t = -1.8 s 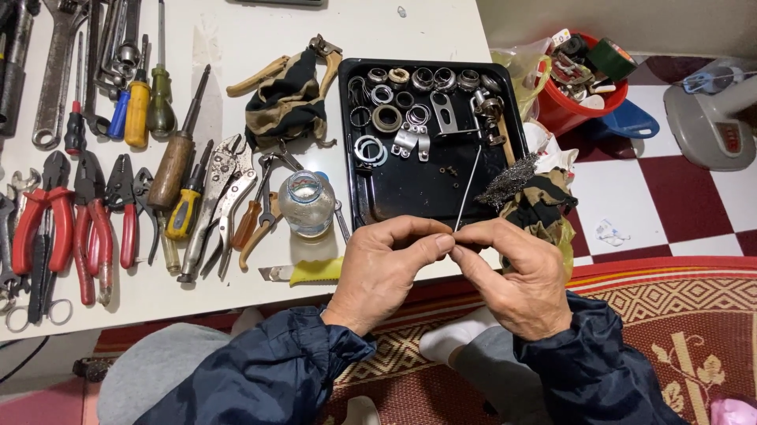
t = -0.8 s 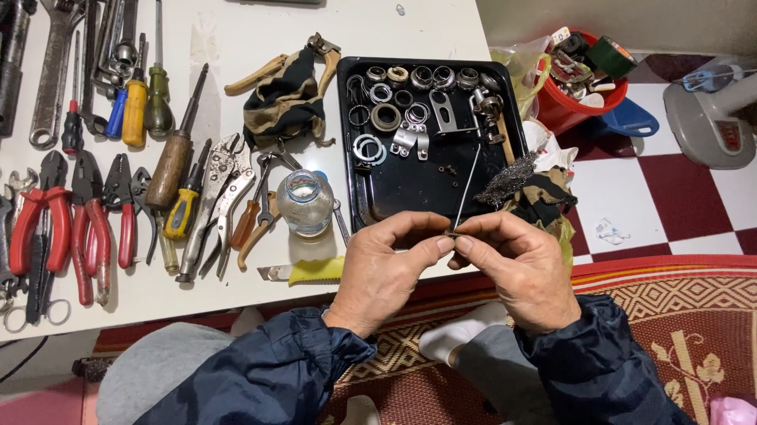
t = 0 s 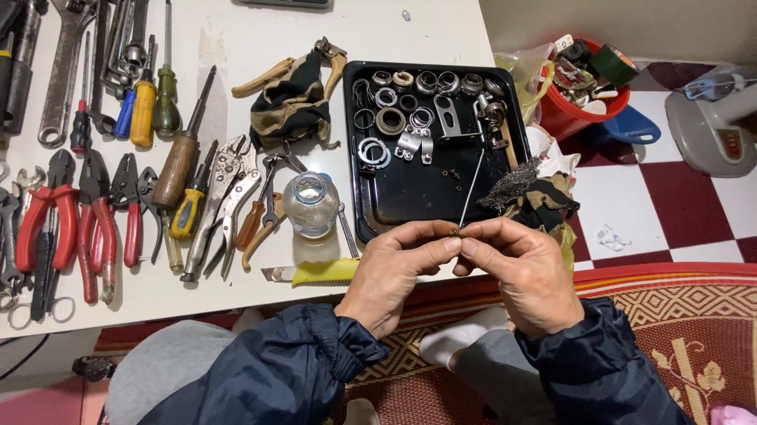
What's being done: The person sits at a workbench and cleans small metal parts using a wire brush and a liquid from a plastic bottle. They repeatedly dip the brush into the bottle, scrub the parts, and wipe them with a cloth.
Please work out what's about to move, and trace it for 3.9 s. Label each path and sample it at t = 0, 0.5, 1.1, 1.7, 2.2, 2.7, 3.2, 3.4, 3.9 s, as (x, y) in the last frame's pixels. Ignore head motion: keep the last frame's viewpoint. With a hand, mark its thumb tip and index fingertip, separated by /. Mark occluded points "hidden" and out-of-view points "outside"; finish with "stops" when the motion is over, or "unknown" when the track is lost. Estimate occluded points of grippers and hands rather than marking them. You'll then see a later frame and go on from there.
long thin metal rod: (472, 189) (472, 189) (469, 188) (541, 184) (517, 203) (519, 203) (523, 203) (519, 193) (378, 170)
small dark metal part: (459, 235) (441, 233) (426, 233) (417, 226) (419, 222) (418, 223) (416, 222) (415, 219) (403, 218)
left hand: (460, 245)/(451, 229) (441, 243)/(438, 233) (419, 238)/(423, 234) (406, 234)/(422, 240) (409, 232)/(424, 239) (409, 232)/(426, 238) (407, 230)/(425, 238) (405, 230)/(423, 236) (397, 229)/(408, 234)
right hand: (460, 243)/(460, 236) (483, 225)/(476, 223) (479, 223)/(455, 228) (624, 174)/(631, 157) (593, 194)/(606, 174) (598, 196)/(607, 173) (603, 195)/(613, 169) (606, 180)/(609, 159) (487, 149)/(499, 126)

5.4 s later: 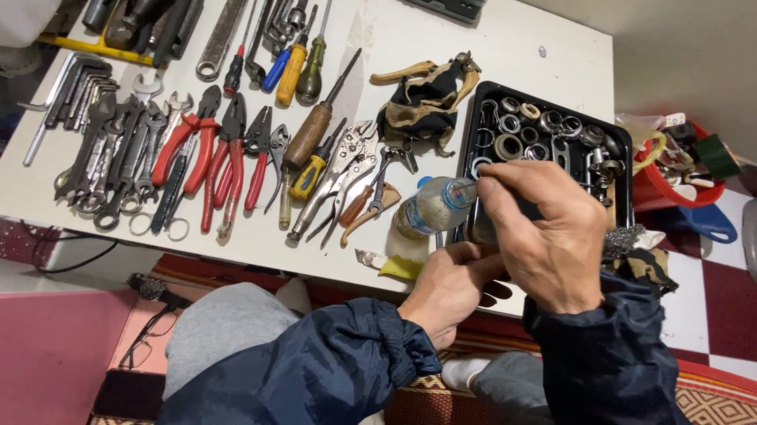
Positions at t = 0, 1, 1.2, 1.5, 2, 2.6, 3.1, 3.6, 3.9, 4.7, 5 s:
long thin metal rod: (466, 185) (583, 191) (626, 199) (684, 243) (673, 263) (674, 266) (672, 268) (707, 271) (730, 276) (735, 291) (745, 292)
small dark metal part: hidden (516, 243) (522, 244) (534, 241) (549, 247) (554, 249) (554, 252) (551, 254) (545, 233) (533, 216) (546, 216)
left hand: (506, 259)/(506, 269) (509, 253)/(515, 254) (512, 256)/(518, 253) (526, 254)/(530, 248) (541, 259)/(543, 250) (544, 265)/(546, 256) (545, 267)/(547, 259) (547, 267)/(540, 260) (538, 237)/(529, 237) (527, 220)/(521, 218) (537, 215)/(533, 211)
right hand: (487, 186)/(486, 167) (737, 197)/(723, 186) outside outside outside outside outside outside outside outside outside

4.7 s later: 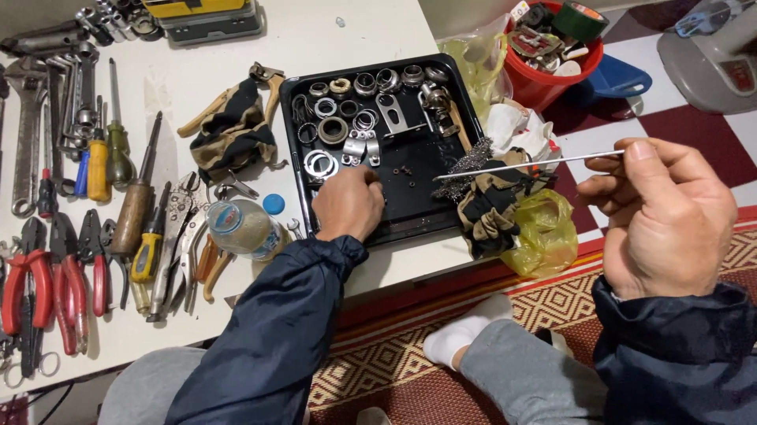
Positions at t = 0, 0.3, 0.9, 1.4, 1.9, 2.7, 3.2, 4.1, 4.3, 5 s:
long thin metal rod: (529, 165) (536, 161) (543, 165) (542, 168) (526, 175) (525, 181) (517, 186) (518, 189) (525, 187) (524, 184)
small dark metal part: (380, 178) (396, 171) hidden hidden hidden hidden hidden hidden hidden hidden
small dark metal part: hidden hidden hidden (409, 173) (428, 192) (422, 202) stops
left hand: (372, 186)/(374, 184) (384, 175)/(384, 171) (389, 176)/(384, 174) (402, 171)/(399, 175) (415, 193)/(428, 208) (408, 200)/(418, 205) (407, 201)/(418, 205) (409, 204)/(421, 205) (409, 204)/(423, 205) (412, 214)/(424, 199)
right hand: (643, 148)/(635, 147) (653, 145)/(646, 146) (660, 150)/(651, 149) (662, 154)/(653, 152) (643, 159)/(639, 156) (637, 160)/(628, 157) (627, 164)/(611, 164) (626, 165)/(616, 165) stops

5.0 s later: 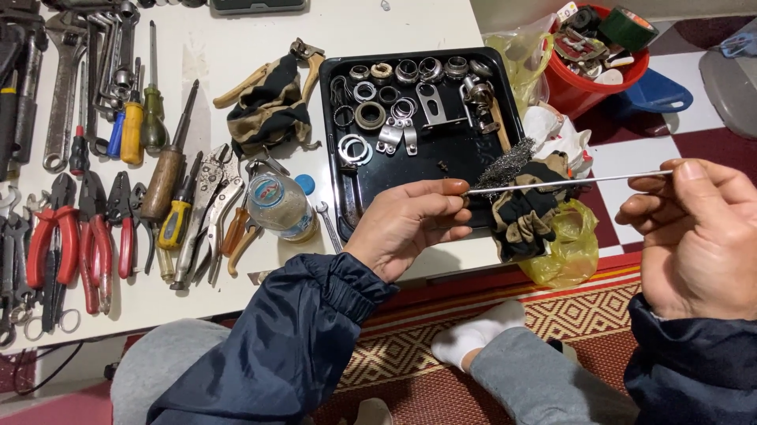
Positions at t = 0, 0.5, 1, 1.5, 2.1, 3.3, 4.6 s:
long thin metal rod: (570, 182) (570, 184) (574, 181) (570, 178) (569, 179) (576, 174) (587, 169)
small dark metal part: (465, 195) (465, 195) (467, 194) (460, 188) (459, 191) (430, 184) hidden
left hand: (452, 202)/(463, 189) (453, 201)/(462, 185) (454, 202)/(460, 190) (447, 193)/(457, 183) (447, 192)/(459, 184) (426, 194)/(427, 183) (449, 168)/(429, 166)
right hand: (693, 168)/(682, 167) (693, 169)/(680, 168) (698, 169)/(689, 167) (697, 167)/(688, 166) (693, 164)/(684, 165) (705, 167)/(696, 165) (725, 166)/(712, 165)

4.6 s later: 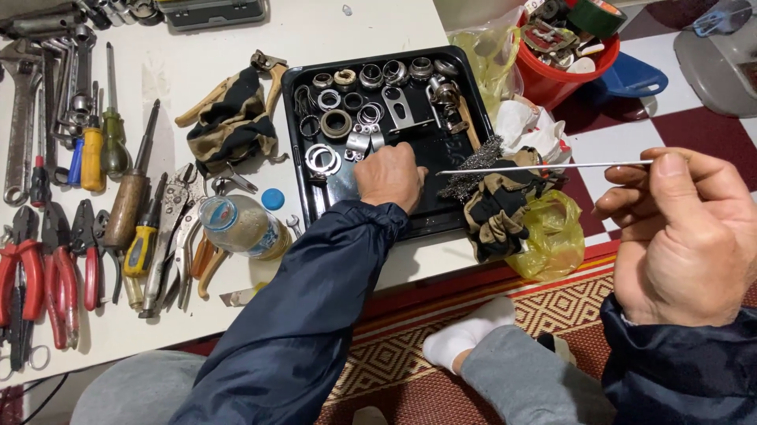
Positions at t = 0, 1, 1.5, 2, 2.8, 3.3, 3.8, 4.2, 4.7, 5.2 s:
long thin metal rod: (544, 168) (446, 140) (239, 194) (156, 225) (172, 199) (242, 167) (282, 158) (405, 152) (430, 167) (441, 170)
small dark metal part: hidden (438, 202) (398, 229) (379, 225) (350, 220) (338, 215) (334, 211) (335, 210) (353, 206) (361, 206)
left hand: (420, 170)/(400, 170) (431, 213)/(423, 209) (390, 241)/(391, 233) (348, 238)/(360, 247) (339, 227)/(349, 218) (332, 218)/(342, 223) (323, 214)/(336, 221) (325, 211)/(338, 220) (338, 210)/(353, 217) (348, 210)/(364, 222)
right hand: (674, 158)/(662, 158) (579, 122)/(561, 111) (297, 160)/(302, 145) (164, 210)/(157, 193) (191, 166)/(186, 156) (287, 103)/(295, 94) (351, 99)/(353, 97) (504, 101)/(495, 106) (523, 123)/(517, 124) (541, 127)/(534, 127)

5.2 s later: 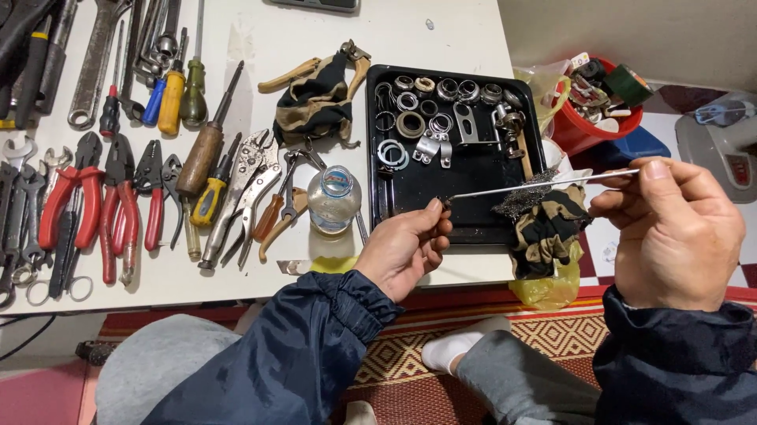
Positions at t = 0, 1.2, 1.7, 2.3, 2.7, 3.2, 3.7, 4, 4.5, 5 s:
left hand: (433, 203)/(444, 217) (438, 203)/(449, 219) (439, 205)/(445, 222) (440, 209)/(449, 208) (440, 211)/(442, 201) (439, 209)/(442, 198) (442, 212)/(442, 199) (444, 212)/(446, 199) stops
right hand: (658, 166)/(647, 165) (667, 171)/(656, 168) (667, 169)/(656, 166) (668, 166)/(657, 163) (680, 167)/(668, 159) (668, 167)/(655, 158) (677, 169)/(665, 157) (678, 167)/(666, 160) (670, 165)/(659, 163) (674, 169)/(662, 166)

